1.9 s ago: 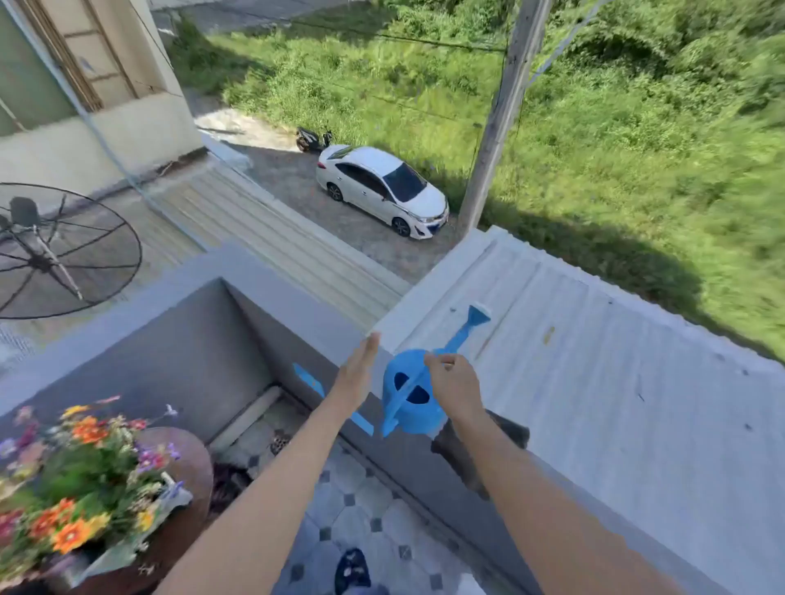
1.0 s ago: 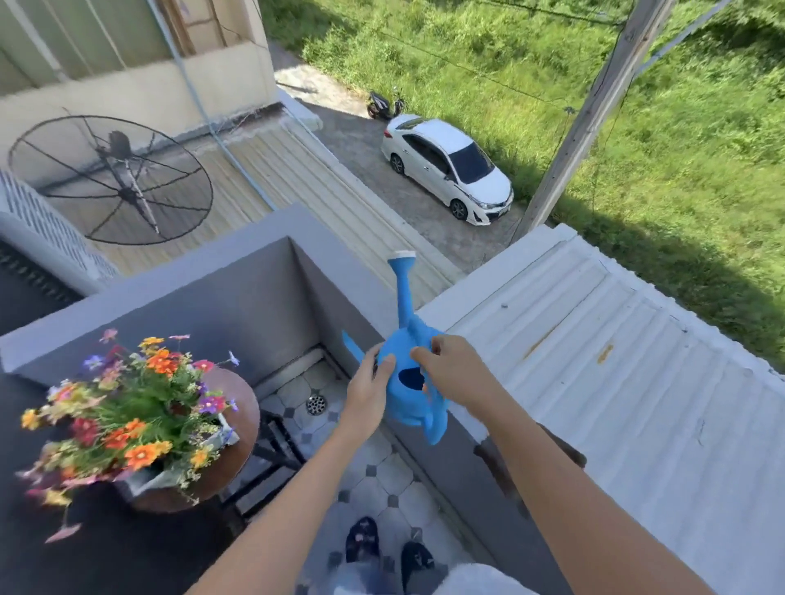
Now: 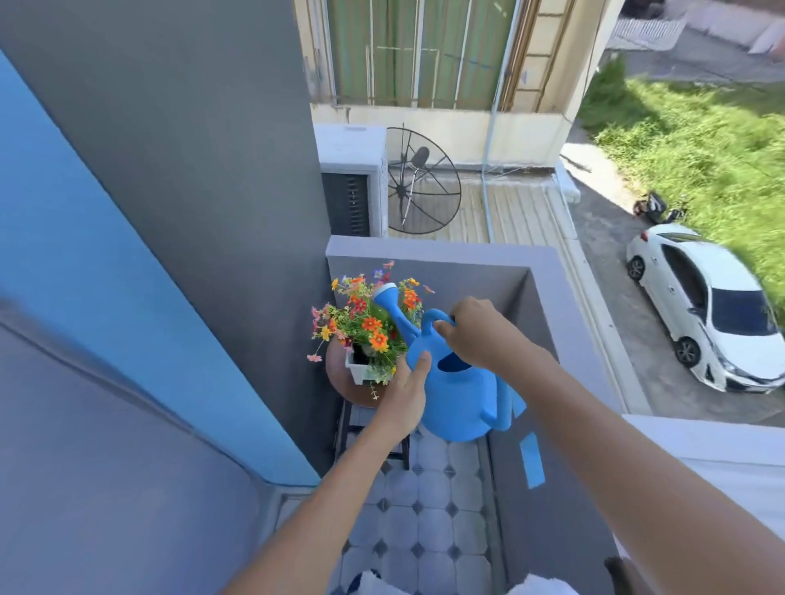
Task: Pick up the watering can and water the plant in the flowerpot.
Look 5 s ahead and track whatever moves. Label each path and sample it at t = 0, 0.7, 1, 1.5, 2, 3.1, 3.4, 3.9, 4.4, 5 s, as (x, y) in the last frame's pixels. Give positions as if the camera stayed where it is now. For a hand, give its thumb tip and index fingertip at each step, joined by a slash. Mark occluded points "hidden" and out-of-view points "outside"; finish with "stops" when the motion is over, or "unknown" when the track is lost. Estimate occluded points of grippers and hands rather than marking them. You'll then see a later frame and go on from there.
blue watering can: (456, 388) (427, 378) (449, 381) (425, 371) (404, 390) (490, 436) (483, 419) (460, 377) (430, 384) (459, 396)
left hand: (432, 347)/(431, 350) (406, 330)/(411, 346) (432, 328)/(434, 344) (408, 325)/(415, 338) (381, 349)/(387, 363) (464, 381)/(457, 394) (461, 368)/(455, 382) (445, 335)/(439, 343) (409, 343)/(409, 357) (436, 354)/(425, 367)
right hand: (442, 321)/(467, 333) (422, 302)/(435, 315) (448, 305)/(462, 318) (423, 298)/(436, 310) (391, 313)/(411, 321) (478, 351)/(498, 369) (481, 340)/(497, 358) (458, 307)/(483, 327) (423, 311)/(446, 327) (447, 323)/(468, 341)

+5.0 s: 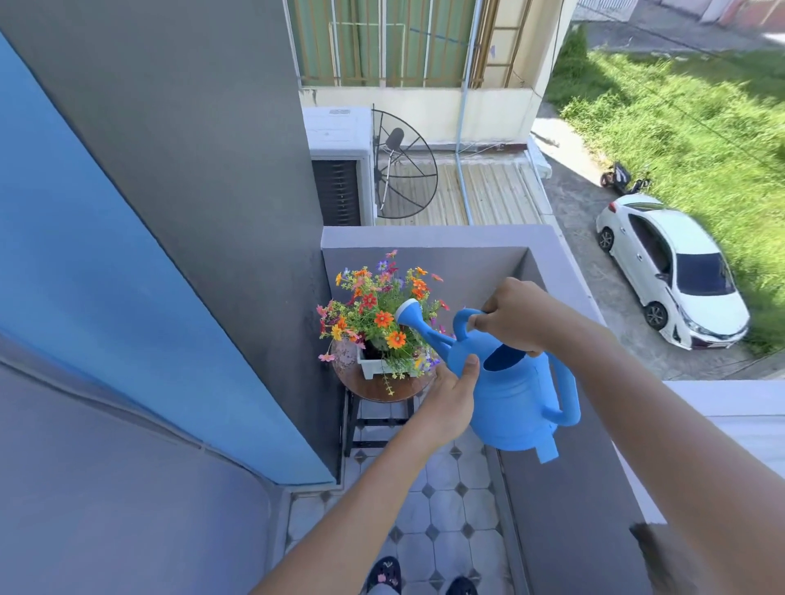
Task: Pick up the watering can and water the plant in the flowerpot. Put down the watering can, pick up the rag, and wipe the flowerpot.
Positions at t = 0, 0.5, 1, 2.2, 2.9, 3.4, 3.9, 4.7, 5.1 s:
blue watering can: (507, 391) (475, 356) (453, 345) (676, 430) (671, 447) (679, 452) stops
brown rag: (665, 559) (665, 559) (665, 559) (665, 559) (665, 559) (665, 559) (670, 572) (532, 469) (466, 428)
left hand: (473, 349)/(454, 361) (452, 319)/(446, 328) (431, 308)/(426, 312) (686, 394)/(685, 408) (693, 414)/(686, 413) outside (694, 577)/(668, 570) (541, 448)/(536, 437) (456, 385)/(452, 394)
right hand: (480, 315)/(505, 333) (468, 286)/(497, 301) (453, 283)/(463, 308) (741, 405)/(721, 409) (737, 433)/(708, 432) outside outside (596, 458)/(576, 461) (494, 403)/(486, 410)

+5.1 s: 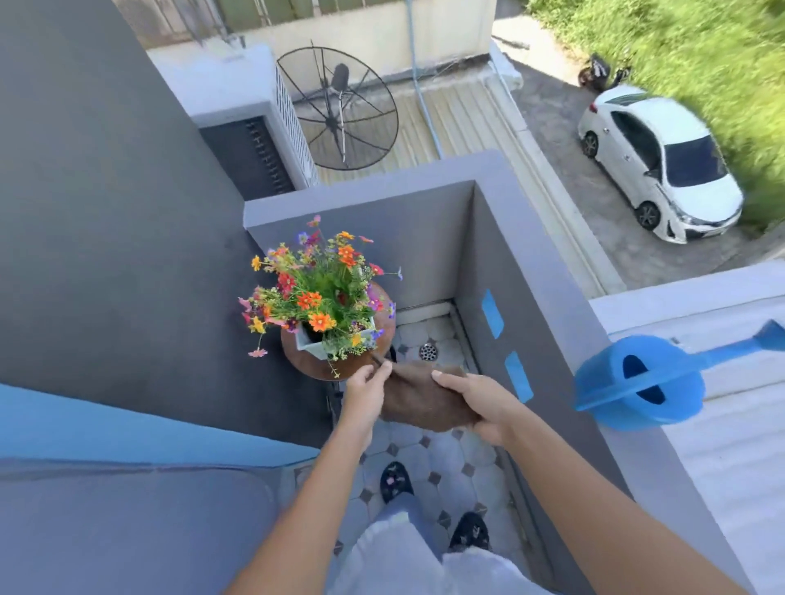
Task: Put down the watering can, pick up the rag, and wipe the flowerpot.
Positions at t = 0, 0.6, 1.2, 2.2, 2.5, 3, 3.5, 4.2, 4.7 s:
brown rag: (423, 396) (418, 343) (430, 329) (376, 253) (418, 175) (412, 265) (388, 258) (436, 190) (399, 190)
white flowerpot with colorful flowers: (324, 304) (324, 304) (324, 304) (316, 224) (330, 221) (321, 211) (316, 208) (327, 197) (321, 200)
left hand: (392, 361)/(394, 369) (369, 337)/(385, 342) (368, 331)/(375, 328) (334, 287)/(338, 275) (346, 299)/(364, 278) (334, 271)/(343, 260) (339, 267)/(332, 256) (335, 273)/(338, 265) (337, 272)/(344, 259)
right hand: (431, 376)/(428, 382) (428, 338)/(427, 341) (438, 328)/(435, 329) (375, 274)/(368, 269) (414, 190)/(408, 191) (411, 300)/(402, 285) (394, 281)/(384, 265) (435, 197)/(430, 190) (390, 206)/(389, 193)

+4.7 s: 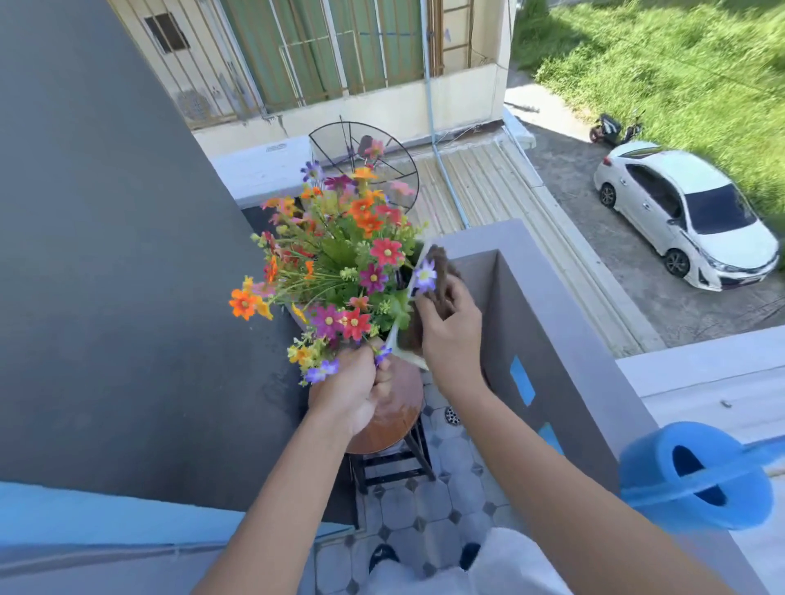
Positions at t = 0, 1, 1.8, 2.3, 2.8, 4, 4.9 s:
brown rag: (432, 288) (466, 294) (427, 340) (409, 353) (394, 327) (403, 314) (440, 277)
white flowerpot with colorful flowers: (353, 280) (376, 286) (386, 269) (360, 283) (335, 269) (332, 267) (350, 271)
left hand: (371, 359)/(379, 350) (366, 358)/(375, 355) (338, 331)/(354, 352) (371, 333)/(387, 352) (355, 329)/(358, 333) (356, 327)/(364, 328) (358, 347)/(369, 343)
right hand: (422, 298)/(422, 287) (459, 251)/(457, 261) (427, 299)/(446, 302) (399, 324)/(417, 329) (405, 318)/(406, 290) (401, 305)/(405, 283) (436, 272)/(426, 275)

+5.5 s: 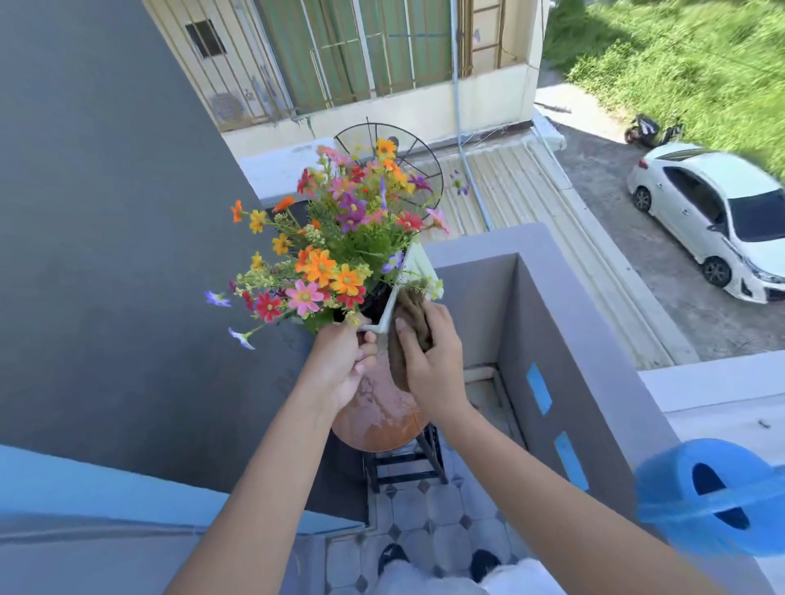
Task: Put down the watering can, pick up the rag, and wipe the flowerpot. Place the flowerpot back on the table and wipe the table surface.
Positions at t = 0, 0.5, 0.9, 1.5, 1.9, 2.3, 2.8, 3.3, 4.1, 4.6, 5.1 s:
brown rag: (408, 326) (468, 300) (454, 326) (411, 351) (405, 327) (454, 305) (407, 338) (445, 315) (383, 323) (368, 334) (346, 391)
white flowerpot with colorful flowers: (352, 258) (380, 262) (379, 276) (373, 267) (359, 269) (368, 282) (351, 280) (361, 291) (315, 285) (307, 266) (315, 279)
left hand: (363, 325)/(369, 326) (348, 314)/(337, 325) (324, 298)/(320, 315) (377, 303)/(394, 320) (373, 313)/(382, 330) (367, 332)/(378, 343) (369, 334)/(378, 347) (356, 346)/(364, 356) (331, 342)/(332, 342) (320, 308)/(325, 310) (321, 310)/(329, 310)
right hand: (403, 323)/(403, 313) (448, 241)/(451, 256) (426, 282)/(439, 286) (422, 303)/(431, 304) (404, 296)/(410, 282) (461, 290)/(455, 274) (401, 330)/(400, 319) (453, 300)/(446, 289) (393, 280)/(388, 280) (368, 317)/(368, 309) (349, 404)/(343, 386)

